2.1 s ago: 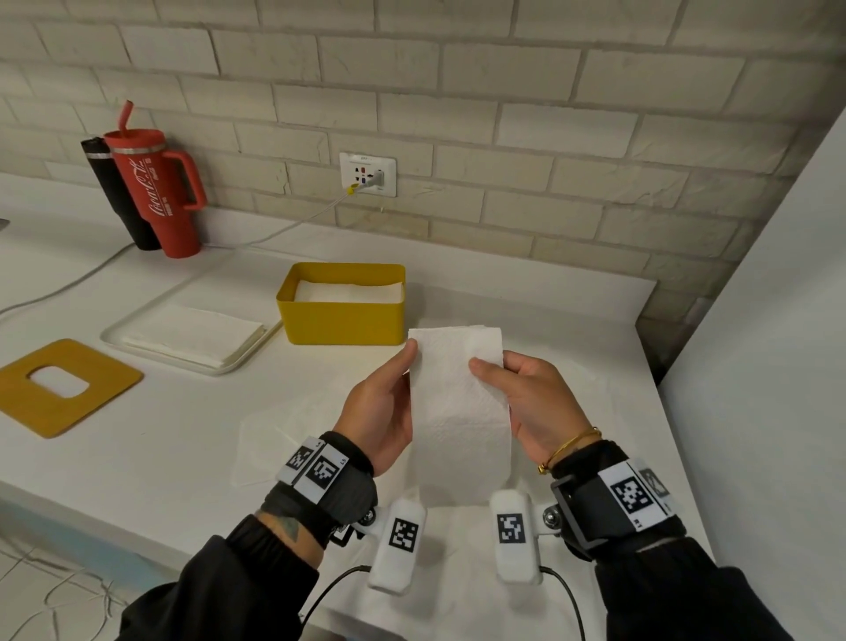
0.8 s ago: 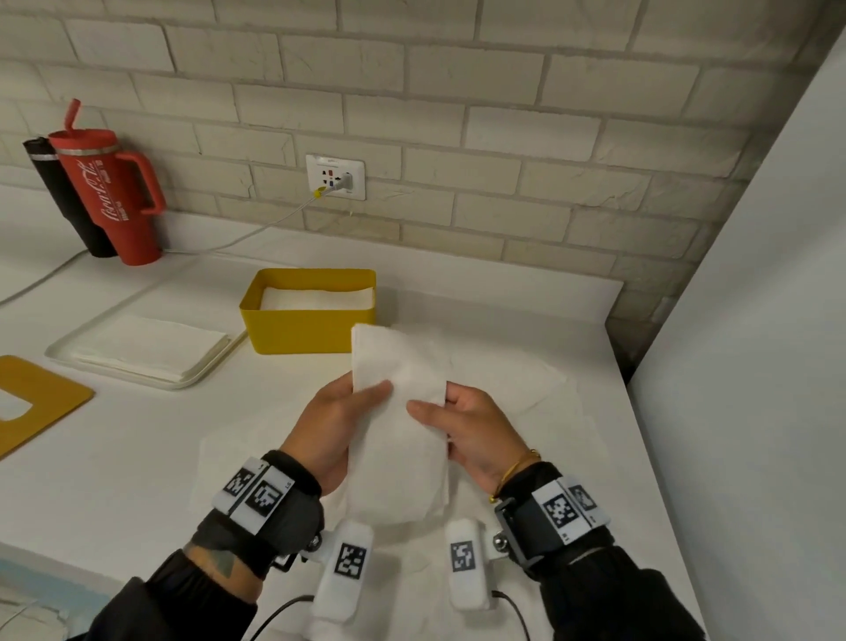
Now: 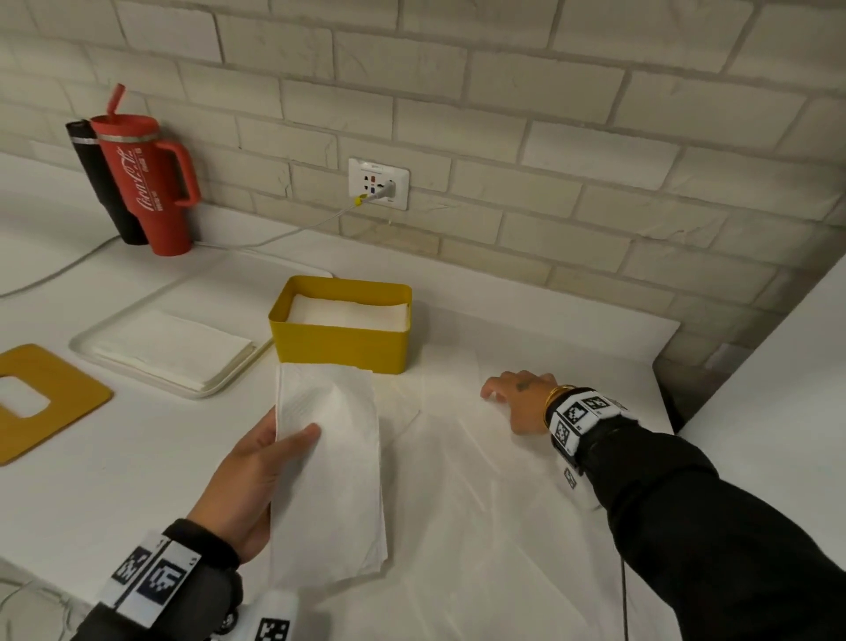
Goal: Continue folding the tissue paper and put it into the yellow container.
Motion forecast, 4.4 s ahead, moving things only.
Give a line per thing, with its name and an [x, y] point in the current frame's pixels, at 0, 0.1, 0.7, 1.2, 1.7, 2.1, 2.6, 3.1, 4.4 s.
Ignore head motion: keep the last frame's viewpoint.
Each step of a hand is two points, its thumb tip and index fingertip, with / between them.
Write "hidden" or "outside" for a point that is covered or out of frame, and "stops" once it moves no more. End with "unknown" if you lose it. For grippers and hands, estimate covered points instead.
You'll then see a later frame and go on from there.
stack of folded white tissues: [329, 473] [325, 473] [350, 471] [359, 479] [406, 487] [415, 492] [420, 488] [424, 468] [470, 477]
white tissue sheet: [496, 430] [496, 430] [507, 385] [527, 506] [515, 456] [479, 509] [505, 431] [498, 478] hidden
left hand: [318, 430]/[329, 398] [314, 433]/[329, 402] [336, 428]/[349, 404] [344, 434]/[352, 409] [386, 421]/[405, 411] [440, 446]/[450, 432] [387, 407]/[401, 399] [440, 385]/[461, 385] [418, 391]/[454, 394]
right hand: [521, 417]/[484, 399] [520, 418]/[487, 404] [508, 365]/[512, 334] [540, 451]/[547, 458] [576, 422]/[559, 405] [490, 453]/[487, 446] [601, 453]/[580, 421] [510, 430]/[502, 396] [505, 423]/[488, 420]

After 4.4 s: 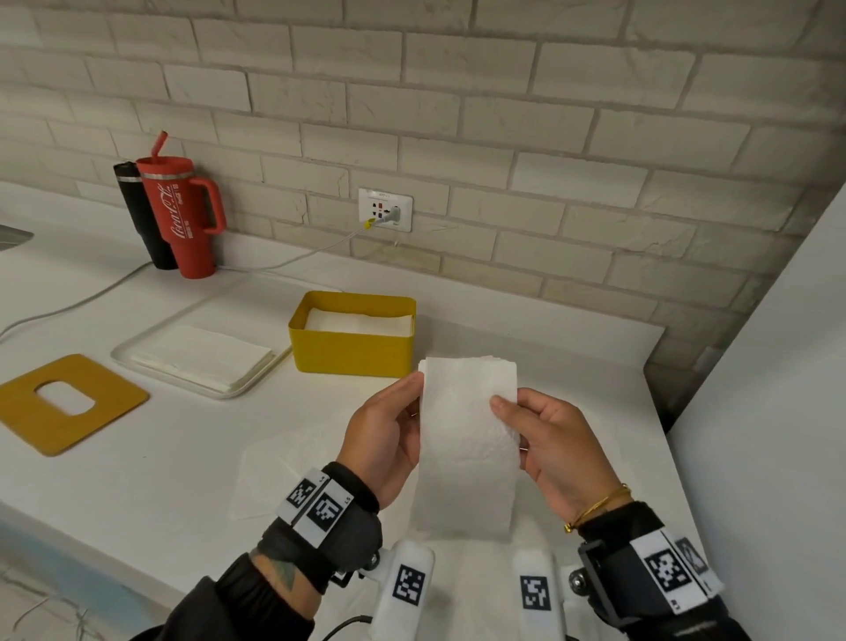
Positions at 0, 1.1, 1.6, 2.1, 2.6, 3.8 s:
stack of folded white tissues: [467, 447] [474, 428] [423, 435] [356, 417] [328, 415] [384, 425]
white tissue sheet: hidden hidden hidden [529, 454] [533, 442] [441, 449]
left hand: [420, 374]/[451, 376] [461, 377]/[467, 364] [419, 406]/[429, 389] [350, 395]/[357, 378] [323, 396]/[338, 385] [394, 394]/[404, 386]
right hand: [496, 401]/[481, 399] [478, 425]/[469, 406] [421, 457]/[419, 435] [528, 403]/[502, 399] [529, 417]/[531, 406] [469, 455]/[475, 464]

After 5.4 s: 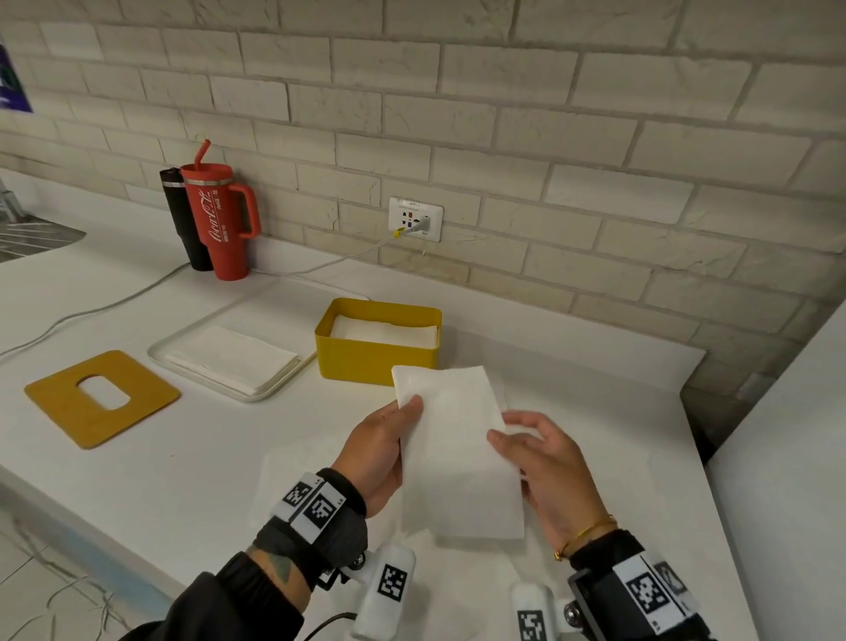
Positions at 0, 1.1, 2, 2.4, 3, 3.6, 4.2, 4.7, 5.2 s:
stack of folded white tissues: [452, 456] [431, 472] [461, 454] [466, 455] [456, 454] [439, 468] [409, 451] [374, 427] [399, 440]
white tissue sheet: [465, 453] [497, 461] [467, 421] [470, 423] hidden hidden hidden hidden hidden
white tissue sheet: hidden hidden hidden hidden hidden hidden hidden [569, 447] [512, 406]
left hand: [419, 400]/[439, 400] [449, 415]/[465, 419] [417, 379]/[452, 386] [424, 379]/[458, 386] [432, 386]/[452, 386] [431, 394]/[438, 377] [406, 413]/[412, 385] [365, 390]/[376, 366] [379, 387]/[392, 382]
right hand: [490, 435]/[496, 427] [513, 391]/[509, 388] [483, 382]/[475, 373] [482, 385]/[475, 377] [445, 452]/[442, 436] [440, 485]/[434, 463] [506, 467]/[509, 466] [567, 429]/[591, 409] [507, 371]/[515, 379]

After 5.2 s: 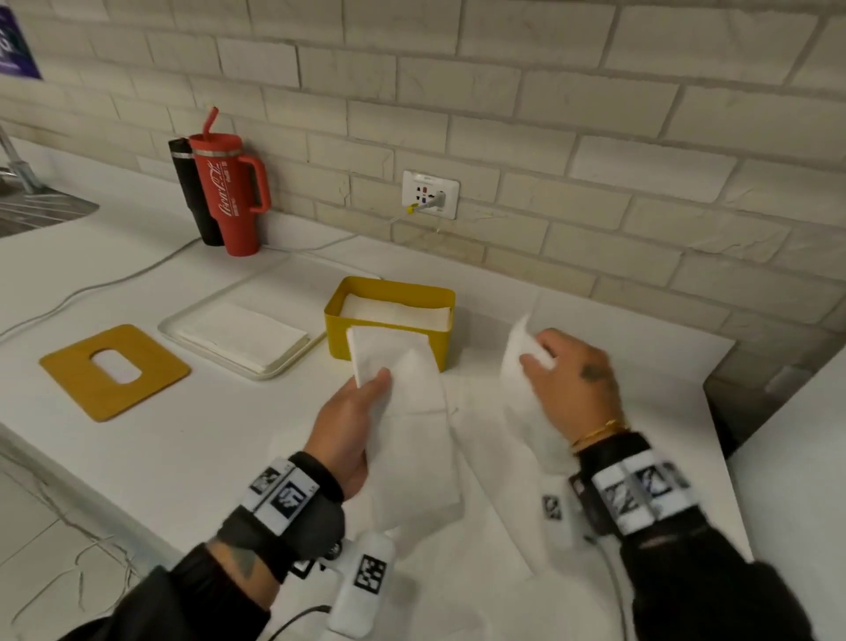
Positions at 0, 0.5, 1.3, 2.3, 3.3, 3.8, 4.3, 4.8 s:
stack of folded white tissues: [407, 426] [415, 472] [415, 413] [399, 412] [404, 376] [403, 392] [395, 388] [373, 344]
white tissue sheet: [526, 394] [448, 461] [478, 364] hidden hidden hidden hidden hidden
left hand: [387, 370]/[401, 365] [442, 437]/[435, 415] [402, 350]/[427, 344] [363, 347]/[408, 353] [391, 328]/[409, 318] [401, 372]/[419, 352] [385, 338]/[410, 339] [366, 314]/[382, 307]
right hand: [523, 357]/[531, 366] [472, 449]/[460, 441] [505, 359]/[488, 347] [430, 374]/[415, 379] [438, 394]/[461, 365] [400, 399]/[409, 384] [392, 392]/[400, 381] [503, 373]/[539, 381]

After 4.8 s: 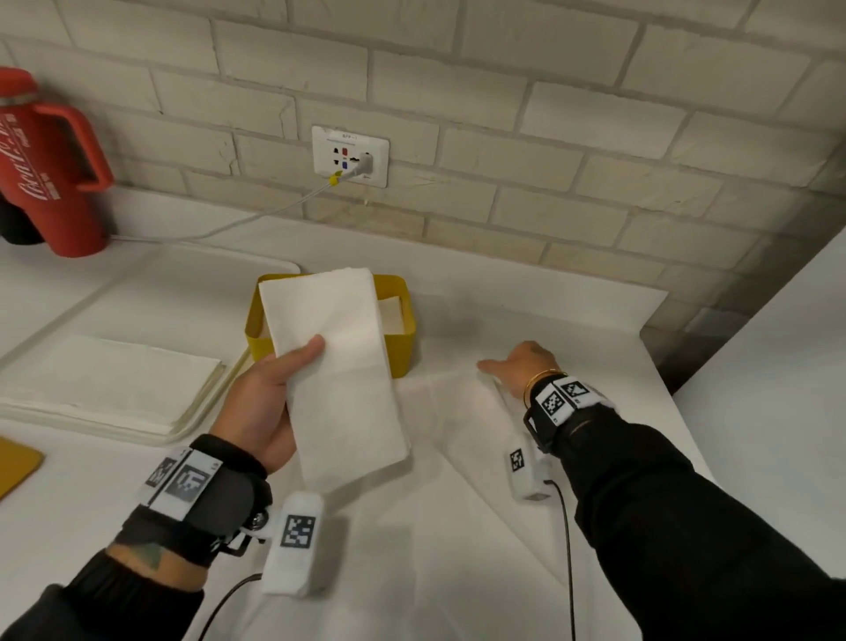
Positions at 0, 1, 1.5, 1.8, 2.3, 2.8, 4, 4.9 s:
stack of folded white tissues: [337, 377] [362, 393] [347, 427] [332, 424] [379, 418] [385, 409] [395, 406] [366, 416]
white tissue sheet: [476, 423] [456, 334] [397, 421] [391, 417] hidden hidden hidden hidden
left hand: [322, 340]/[338, 323] [350, 354]/[367, 347] [360, 372]/[388, 367] [349, 373]/[370, 359] [329, 348]/[371, 351] [310, 327]/[374, 331] [365, 338]/[399, 338] [353, 366]/[361, 344]
right hand: [477, 366]/[509, 364] [455, 326]/[437, 293] [423, 381]/[412, 380] [430, 378]/[417, 377] [406, 374]/[401, 397] [412, 363]/[412, 387] [404, 410]/[403, 395] [567, 423]/[570, 406]

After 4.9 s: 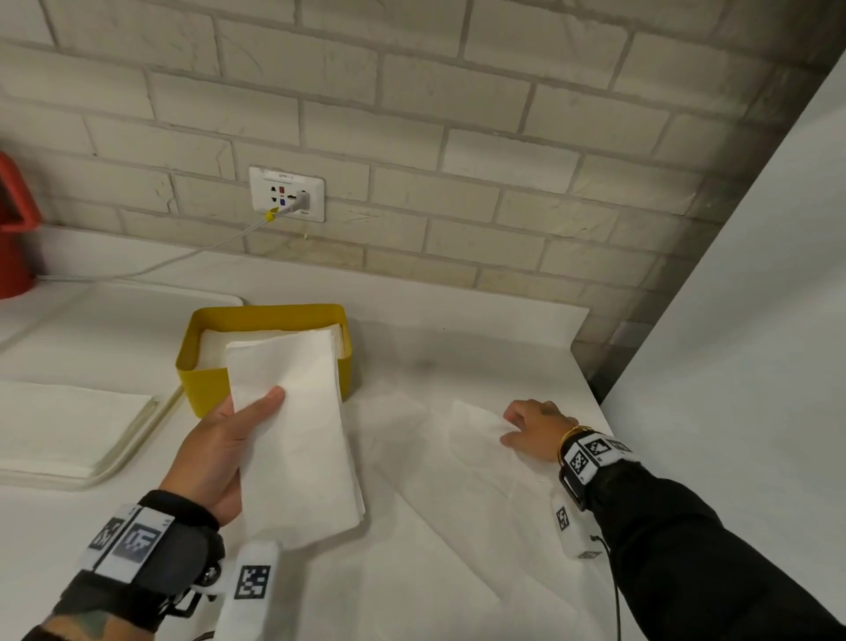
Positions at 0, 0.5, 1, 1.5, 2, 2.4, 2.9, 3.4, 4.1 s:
stack of folded white tissues: [295, 439] [325, 449] [329, 467] [329, 454] [346, 448] [350, 446] [349, 447] [332, 433] [374, 422]
white tissue sheet: [492, 447] [477, 371] [372, 417] [417, 417] [357, 449] hidden hidden hidden hidden
left hand: [280, 390]/[290, 369] [311, 394]/[321, 381] [344, 411]/[350, 399] [304, 379]/[333, 381] [297, 367]/[346, 376] [281, 370]/[343, 375] [288, 373]/[345, 378] [302, 373]/[328, 375] [338, 526]/[349, 478]
right hand: [502, 435]/[505, 419] [486, 344]/[492, 350] [361, 420]/[354, 412] [433, 387]/[435, 379] [372, 390]/[361, 404] [372, 391]/[360, 400] [372, 393]/[359, 402] [380, 488]/[388, 461] [394, 377]/[388, 368]

